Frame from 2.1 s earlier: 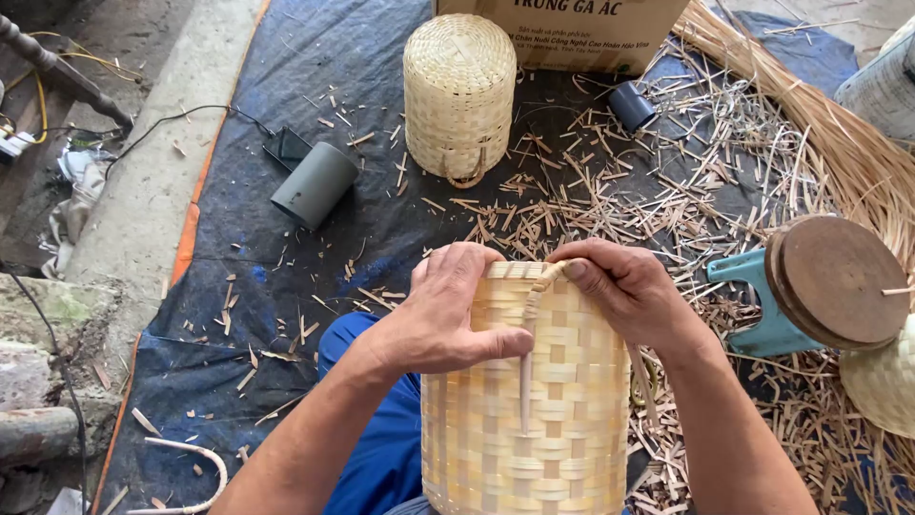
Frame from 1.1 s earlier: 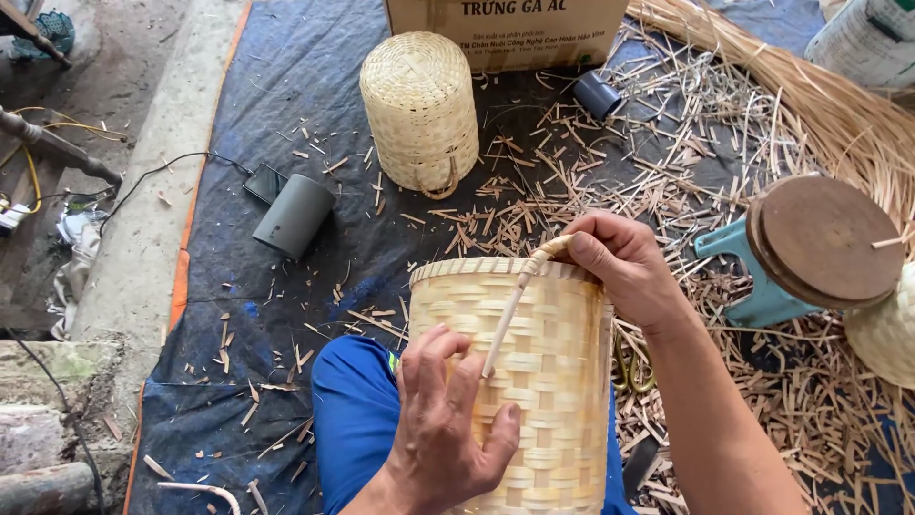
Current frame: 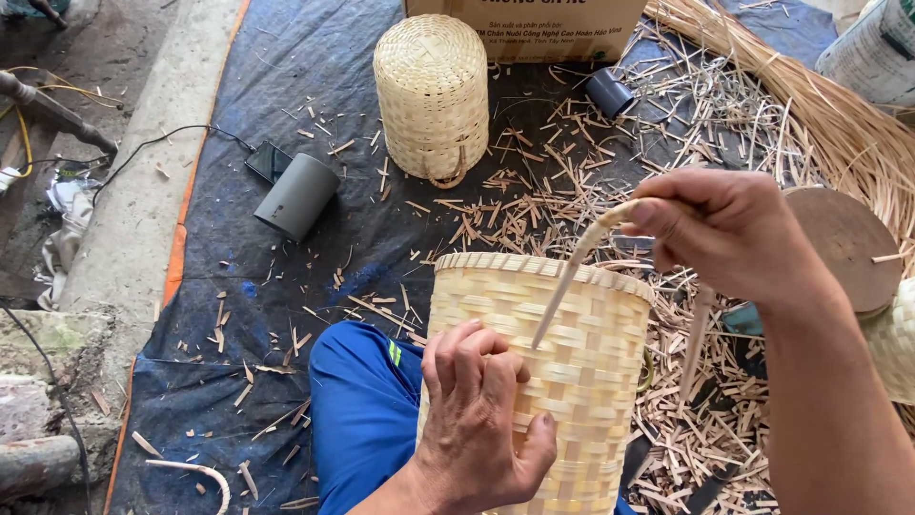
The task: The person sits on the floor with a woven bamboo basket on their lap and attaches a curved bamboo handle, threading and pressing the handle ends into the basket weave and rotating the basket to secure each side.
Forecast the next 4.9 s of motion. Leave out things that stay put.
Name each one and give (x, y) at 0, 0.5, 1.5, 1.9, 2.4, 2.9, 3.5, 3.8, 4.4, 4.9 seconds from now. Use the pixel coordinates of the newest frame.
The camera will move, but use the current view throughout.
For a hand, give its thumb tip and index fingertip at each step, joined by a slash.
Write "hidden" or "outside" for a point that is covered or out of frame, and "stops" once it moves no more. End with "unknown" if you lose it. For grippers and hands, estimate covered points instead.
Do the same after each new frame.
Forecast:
woven bamboo basket with handles: (532, 386) (529, 382) (539, 374) (546, 376) (536, 381) (533, 382) (523, 386) (519, 387) (501, 376) (482, 387)
curved bamboo handle: (643, 209) (618, 239) (608, 257) (625, 249) (596, 265) (589, 264) (571, 256) (562, 274) (488, 257) (465, 263)
left hand: (544, 420)/(519, 366) (538, 416)/(514, 360) (540, 441)/(503, 384) (541, 447)/(505, 392) (546, 447)/(510, 398) (508, 423)/(478, 365) (518, 360)/(513, 248) (505, 368)/(502, 257) (474, 293)/(464, 247) (464, 265)/(464, 254)
right hand: (643, 213)/(629, 212) (604, 247)/(591, 247) (597, 258)/(588, 258) (616, 251)/(604, 249) (581, 269)/(563, 265) (572, 272)/(559, 275) (540, 260)/(530, 266) (537, 288)/(526, 285) (556, 338)/(522, 262) (501, 361)/(507, 255)

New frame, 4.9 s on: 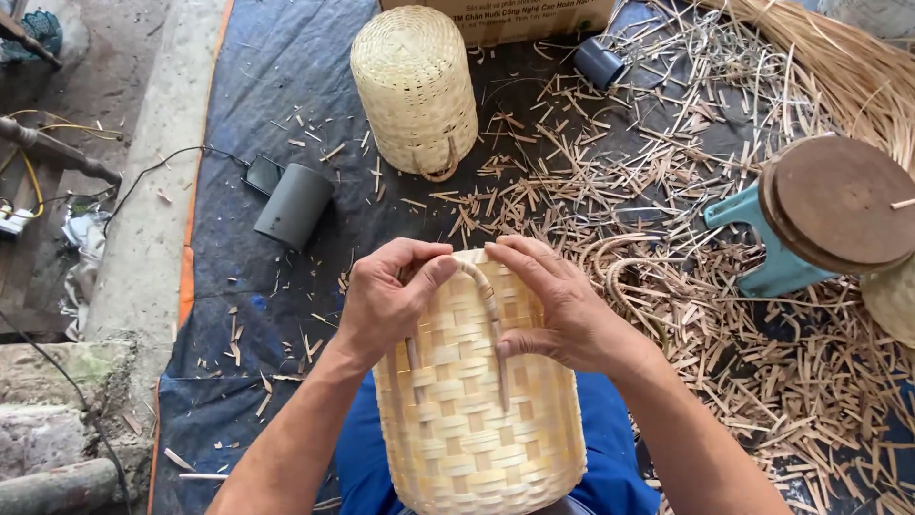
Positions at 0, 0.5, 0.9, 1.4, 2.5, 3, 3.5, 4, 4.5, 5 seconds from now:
woven bamboo basket with handles: (479, 386) (479, 388) (486, 389) (485, 388) (481, 390) (480, 387) (481, 380) (480, 383) (493, 362) (487, 361)
curved bamboo handle: (450, 263) (456, 263) (448, 260) (443, 256) (450, 262) (445, 267) (457, 259) (460, 264) (459, 234) (457, 239)
left hand: (449, 265)/(449, 254) (435, 263)/(450, 255) (411, 250)/(466, 253) (406, 261)/(460, 259) (420, 255)/(464, 247) (408, 264)/(460, 251) (427, 251)/(468, 241) (441, 260)/(470, 249) (479, 322)/(454, 276) (520, 419)/(496, 374)
right hand: (496, 358)/(494, 249) (515, 332)/(495, 270) (471, 283)/(481, 275) (464, 272)/(482, 274) (473, 278)/(485, 279) (462, 278)/(476, 271) (481, 280)/(503, 293) (473, 280)/(498, 290) (462, 244)/(489, 254) (458, 247)/(482, 258)

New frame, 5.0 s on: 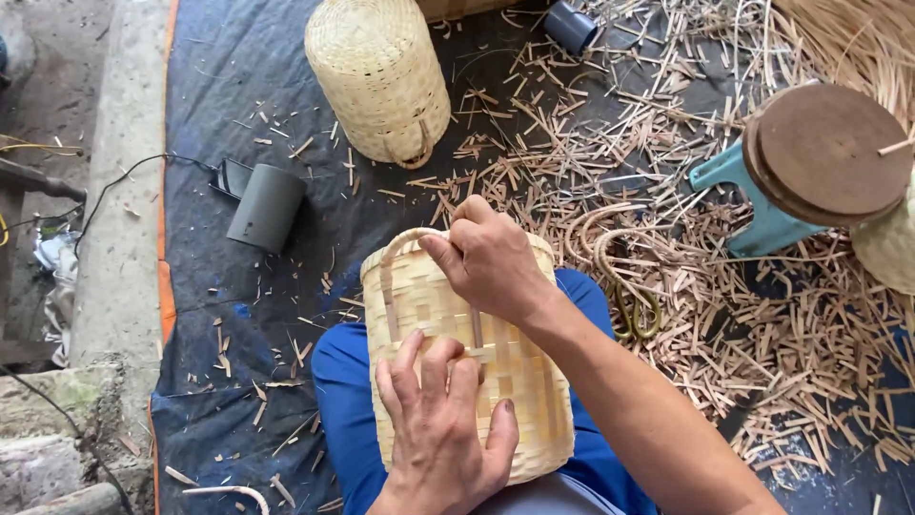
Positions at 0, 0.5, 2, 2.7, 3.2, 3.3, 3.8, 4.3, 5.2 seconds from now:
woven bamboo basket with handles: (466, 358) (463, 360) (469, 382) (471, 384) (478, 381) (481, 384) (547, 370) (532, 383) (538, 369)
curved bamboo handle: (423, 235) (421, 237) (465, 253) (474, 256) (469, 266) (463, 275) (425, 411) (398, 430) (410, 383)
left hand: (505, 413)/(476, 370) (513, 417)/(477, 381) (453, 343)/(411, 246) (461, 349)/(414, 255) (459, 369)/(413, 256) (438, 351)/(404, 263) (394, 430)/(423, 396) (447, 400)/(430, 368) (486, 454)/(436, 423)
right hand: (425, 243)/(452, 251) (422, 247)/(449, 251) (446, 250)/(434, 250) (456, 246)/(445, 250) (441, 279)/(431, 277) (441, 284)/(419, 270) (581, 295)/(555, 252) (565, 328)/(540, 276) (566, 292)/(542, 263)

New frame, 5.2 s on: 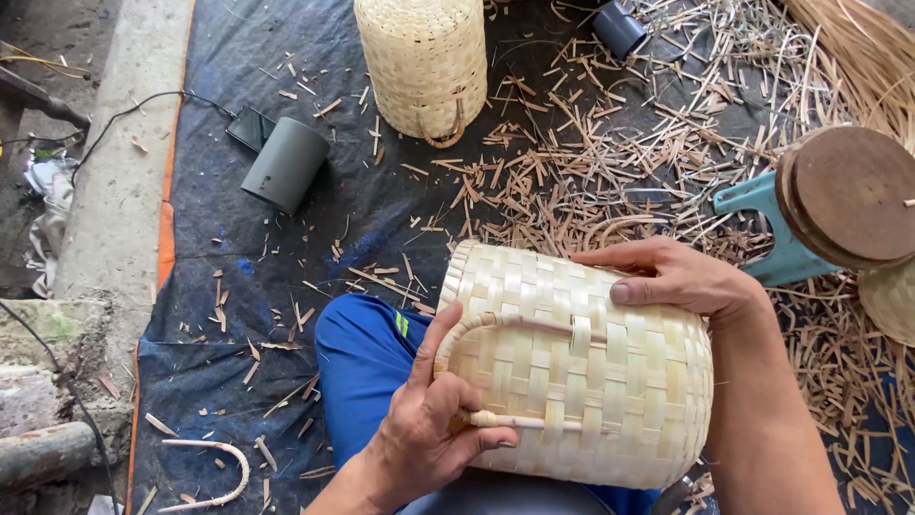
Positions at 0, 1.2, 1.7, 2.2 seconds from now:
woven bamboo basket with handles: (572, 366) (573, 358) (474, 285) (473, 249)
curved bamboo handle: (443, 360) (445, 390) hidden hidden
left hand: (513, 443)/(466, 405) (472, 425)/(457, 336) (370, 357)/(369, 312) (382, 299)/(350, 268)
right hand: (609, 293)/(578, 263) (615, 285)/(589, 264) (600, 281)/(581, 262) (580, 300)/(595, 230)

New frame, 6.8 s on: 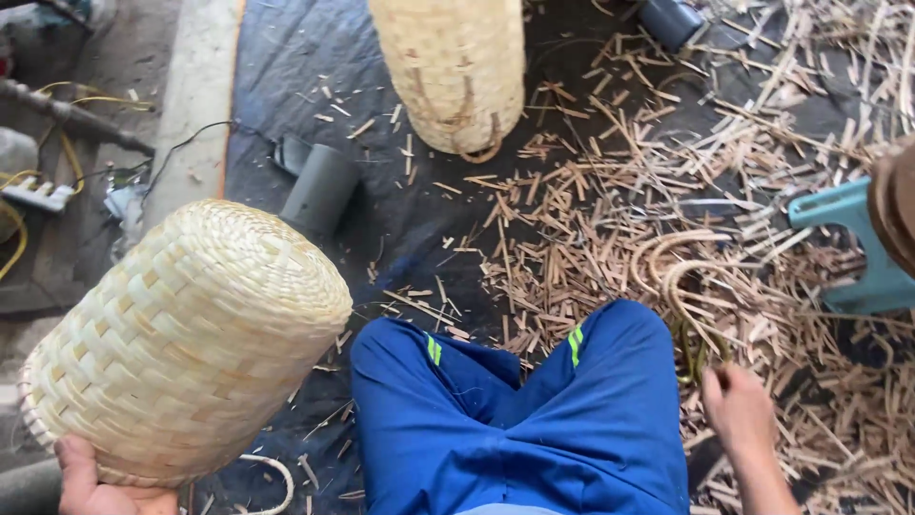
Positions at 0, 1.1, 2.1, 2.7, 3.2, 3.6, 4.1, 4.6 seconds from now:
woven bamboo basket without handles: (186, 343) hidden (493, 370) (479, 396) (469, 371) (463, 405) (518, 422) (523, 423)
curved bamboo handle: (675, 279) (686, 317) (637, 340) (616, 395) (601, 383) (627, 396) (639, 319) (578, 347)
right hand: (703, 376)/(714, 377) (689, 366)/(691, 358) (581, 421)/(595, 347) (567, 481)/(585, 406) (605, 403)/(615, 376) (612, 437)/(624, 396) (615, 378)/(608, 320) (535, 455)/(581, 394)

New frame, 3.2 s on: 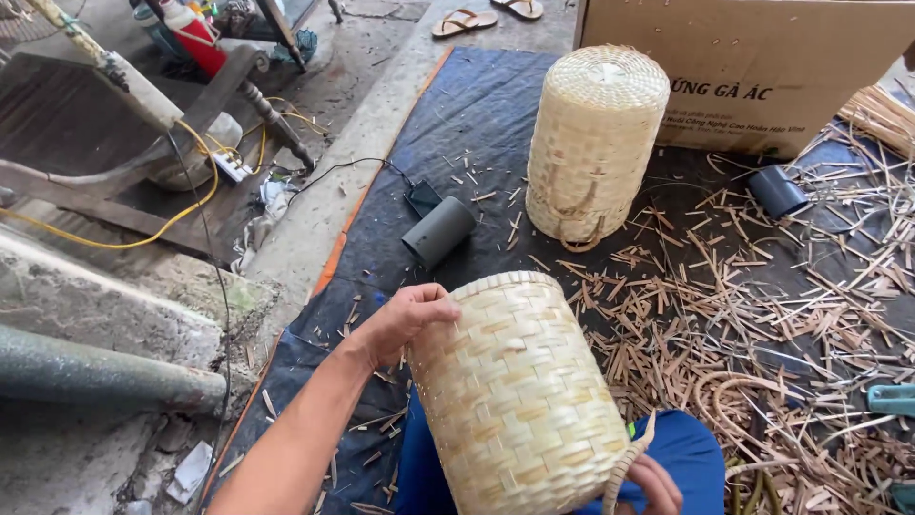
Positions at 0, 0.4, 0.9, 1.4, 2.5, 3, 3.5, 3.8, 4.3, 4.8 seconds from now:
woven bamboo basket without handles: (515, 398) (524, 408) (568, 439) (579, 435) (586, 435) (587, 440) (497, 403) (493, 400) (520, 403) (551, 408)
curved bamboo handle: (623, 465) (657, 471) (694, 397) (647, 389) (632, 374) (627, 378) (801, 410) (656, 404) (673, 420) (713, 409)
left hand: (457, 310)/(453, 315) (474, 331)/(475, 330) (463, 419)/(506, 399) (498, 434)/(538, 405) (514, 425)/(543, 413) (517, 430)/(545, 417) (400, 363)/(420, 353) (370, 358)/(391, 349) (418, 380)/(429, 362) (446, 378)/(453, 371)
right hand: (622, 485)/(638, 465) (631, 506)/(653, 470) (660, 438)/(663, 392) (584, 464)/(636, 430) (570, 452)/(622, 407) (561, 457)/(628, 418) (765, 411)/(736, 394) (623, 439)/(638, 375) (643, 444)/(643, 395) (709, 451)/(708, 446)

